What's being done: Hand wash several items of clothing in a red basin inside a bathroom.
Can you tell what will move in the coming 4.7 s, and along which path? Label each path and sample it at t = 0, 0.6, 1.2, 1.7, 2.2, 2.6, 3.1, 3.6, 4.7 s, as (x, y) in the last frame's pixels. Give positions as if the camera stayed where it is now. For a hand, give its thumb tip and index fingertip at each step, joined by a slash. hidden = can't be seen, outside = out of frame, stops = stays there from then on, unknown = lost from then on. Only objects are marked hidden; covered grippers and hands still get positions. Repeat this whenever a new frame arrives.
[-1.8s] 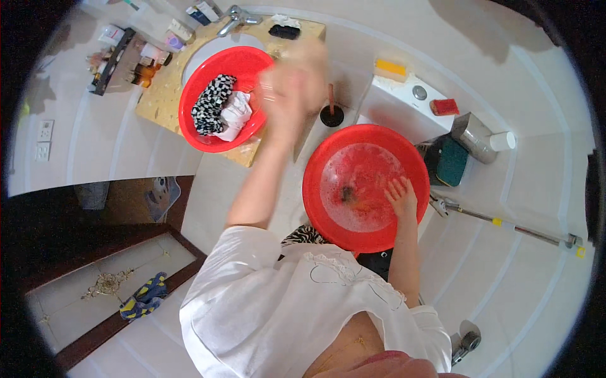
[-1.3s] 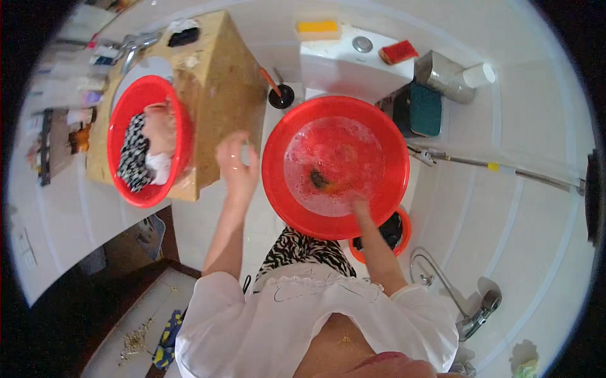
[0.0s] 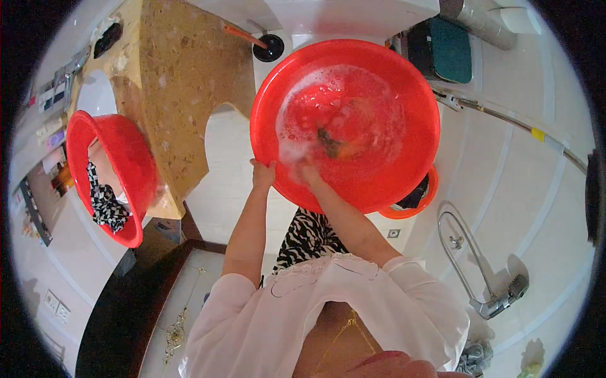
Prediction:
large red basin: (345, 127) (344, 128) (343, 142) (343, 149) (343, 151) (342, 148) (342, 148) (341, 143) (349, 132)
left hand: (273, 161)/(256, 159) (275, 164)/(259, 165) (263, 175)/(255, 178) (263, 180)/(255, 182) (258, 178)/(250, 179) (242, 162)/(241, 160) (238, 156)/(239, 151) (232, 145)/(232, 140) (218, 107)/(227, 101)
right hand: (298, 166)/(305, 152) (401, 172)/(405, 160) (431, 176)/(440, 169) (428, 184)/(436, 178) (433, 184)/(445, 172) (443, 170)/(453, 156) (448, 168)/(458, 155) (458, 156)/(458, 145) (470, 124)/(467, 114)

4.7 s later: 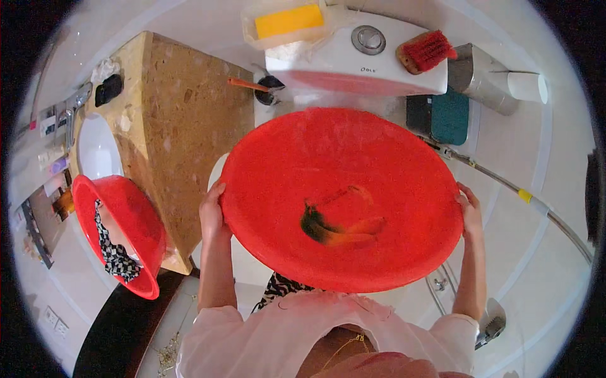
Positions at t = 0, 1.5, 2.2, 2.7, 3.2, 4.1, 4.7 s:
large red basin: (342, 198) (340, 219) (344, 230) (347, 233) (352, 235) (347, 245) (333, 252)
handheld shower head: (493, 329) (493, 329) (495, 331) (493, 324) (463, 330) (471, 239) (424, 184)
left hand: (222, 185)/(229, 174) (246, 246)/(259, 239) (252, 263)/(263, 256) (254, 259)/(262, 249) (261, 259)/(271, 253) (267, 269)/(279, 259) (265, 271)/(280, 262)
right hand: (457, 196)/(455, 183) (444, 222)/(447, 210) (474, 343)/(481, 348) (481, 336)/(485, 335) (449, 340)/(456, 340) (448, 265)/(454, 261) (423, 244)/(435, 223)

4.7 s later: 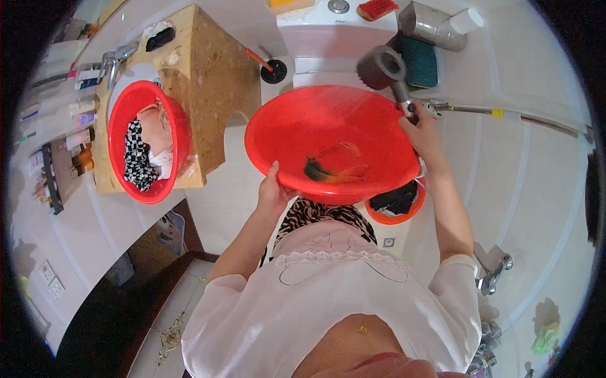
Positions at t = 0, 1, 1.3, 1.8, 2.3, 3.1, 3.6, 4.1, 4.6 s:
large red basin: (332, 145) (333, 146) (323, 142) (314, 130) (331, 125) (343, 127) (351, 129) (320, 133) (324, 139)
handheld shower head: (387, 73) (373, 74) (357, 116) (388, 128) (418, 135) (424, 144) (431, 151) (399, 131) (367, 131)
left hand: (274, 161)/(288, 162) (275, 162)/(287, 163) (270, 155)/(286, 157) (301, 134)/(321, 148) (397, 180)/(395, 194) (421, 211)/(419, 203) (422, 218)/(418, 208) (362, 213)/(366, 220) (349, 212)/(355, 215)
right hand: (402, 119)/(407, 104) (389, 128)/(395, 111) (394, 156)/(397, 137) (404, 179)/(407, 163) (411, 184)/(414, 172) (412, 184)/(420, 174) (411, 187)/(417, 178) (396, 175)/(400, 164) (388, 179)/(390, 167)

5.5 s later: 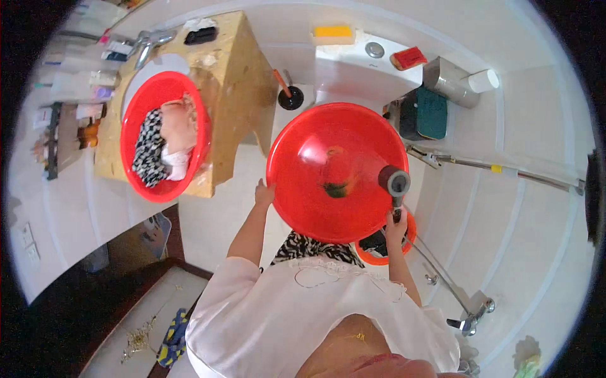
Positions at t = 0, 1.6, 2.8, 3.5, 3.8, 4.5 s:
small red basin: (165, 136) (333, 127) (287, 108) (161, 141) (168, 139) (167, 139)
black-and-white checkered garment: (150, 149) (352, 157) (353, 185) stops
pale pink garment: (176, 163) (331, 136) (365, 147) stops
handheld shower head: (396, 185) (410, 193) (401, 187) (402, 182) (398, 182) (403, 194)
left hand: (272, 184)/(262, 179) (290, 163)/(292, 133) (258, 170)/(240, 152) (173, 180)/(176, 172) (173, 177)/(182, 168) (230, 166)/(223, 160)
right hand: (390, 213)/(397, 205) (397, 223)/(402, 219) (390, 217)/(397, 211) (389, 212)/(399, 204) (388, 213)/(398, 205) (391, 224)/(401, 217)

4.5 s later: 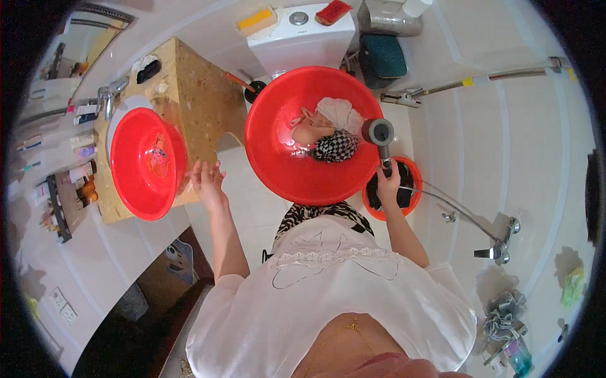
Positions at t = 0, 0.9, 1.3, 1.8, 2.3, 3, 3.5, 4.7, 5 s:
handheld shower head: (380, 136) (368, 117) (352, 109) (344, 108) (327, 111) (327, 113) (329, 117) (336, 121) (334, 122)
left hand: (205, 166)/(199, 163) (192, 144)/(184, 136) (199, 149)/(190, 130) (209, 154)/(198, 138) (210, 154)/(203, 146) stops
right hand: (379, 168)/(387, 158) (366, 152)/(374, 141) (356, 142)/(363, 131) (348, 144)/(354, 133) (335, 145)/(342, 133) (336, 148)/(341, 135) (338, 150)/(343, 138) (344, 155)/(348, 143) (342, 156)/(348, 143)

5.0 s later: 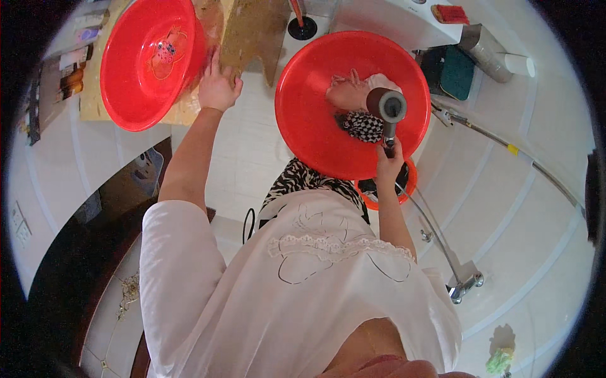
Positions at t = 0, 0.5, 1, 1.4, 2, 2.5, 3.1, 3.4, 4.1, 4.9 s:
handheld shower head: (388, 109) (390, 110) (398, 113) (393, 114) (393, 116) (391, 114) (394, 114) (397, 115) stops
right hand: (379, 146)/(389, 136) (381, 146)/(391, 136) (385, 149)/(395, 139) (382, 151)/(392, 141) (382, 153)/(391, 143) (380, 151)/(391, 140) (381, 151)/(390, 141) (383, 151)/(393, 141) (381, 153)/(388, 151) (386, 152)/(391, 150)

